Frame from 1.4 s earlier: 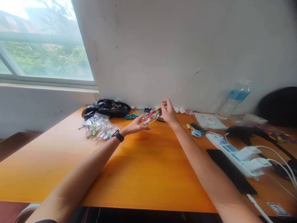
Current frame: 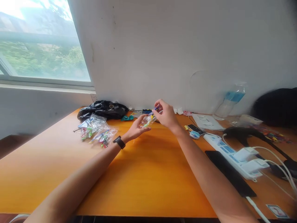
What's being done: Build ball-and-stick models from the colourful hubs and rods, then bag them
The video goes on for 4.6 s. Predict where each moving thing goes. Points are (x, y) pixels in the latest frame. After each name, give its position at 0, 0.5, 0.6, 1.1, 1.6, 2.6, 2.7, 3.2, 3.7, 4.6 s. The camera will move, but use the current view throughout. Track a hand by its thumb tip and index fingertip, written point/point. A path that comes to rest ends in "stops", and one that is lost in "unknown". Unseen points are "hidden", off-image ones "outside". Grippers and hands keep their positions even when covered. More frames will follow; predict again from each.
small clear zip bag: (147, 122) (144, 122) (145, 122) (145, 123) (146, 126) (142, 118) (141, 119) (144, 125) (145, 125) (148, 131)
bunch of colourful ball-and-stick models: (150, 117) (146, 120) (147, 121) (147, 122) (147, 128) (142, 123) (142, 123) (145, 127) (145, 128) (148, 131)
white hub-and-rod model: hidden hidden hidden (148, 128) (156, 151) (156, 151) (156, 151) (155, 151) (151, 116) hidden
left hand: (151, 128)/(149, 116) (150, 127)/(148, 117) (150, 127)/(148, 116) (152, 129)/(151, 118) (152, 132)/(149, 117) (149, 124)/(136, 109) (148, 126)/(137, 110) (147, 128)/(144, 124) (151, 133)/(149, 130) (152, 129)/(149, 125)
right hand: (153, 111)/(154, 109) (149, 116)/(148, 117) (149, 114)/(148, 115) (149, 117)/(147, 116) (147, 122)/(146, 118) (150, 118)/(149, 120) (153, 117)/(151, 118) (157, 156)/(155, 149) (154, 114)/(154, 114) (151, 119)/(151, 115)

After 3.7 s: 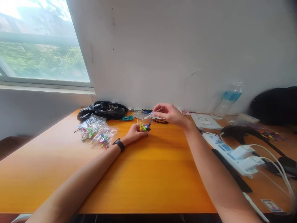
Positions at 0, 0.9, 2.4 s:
small clear zip bag: (144, 125) (147, 130) (144, 129)
left hand: (150, 133)/(148, 130) (152, 129)/(149, 125) (141, 117)/(141, 117)
right hand: (154, 114)/(154, 114) (150, 119)/(151, 115) (151, 118)/(150, 118)

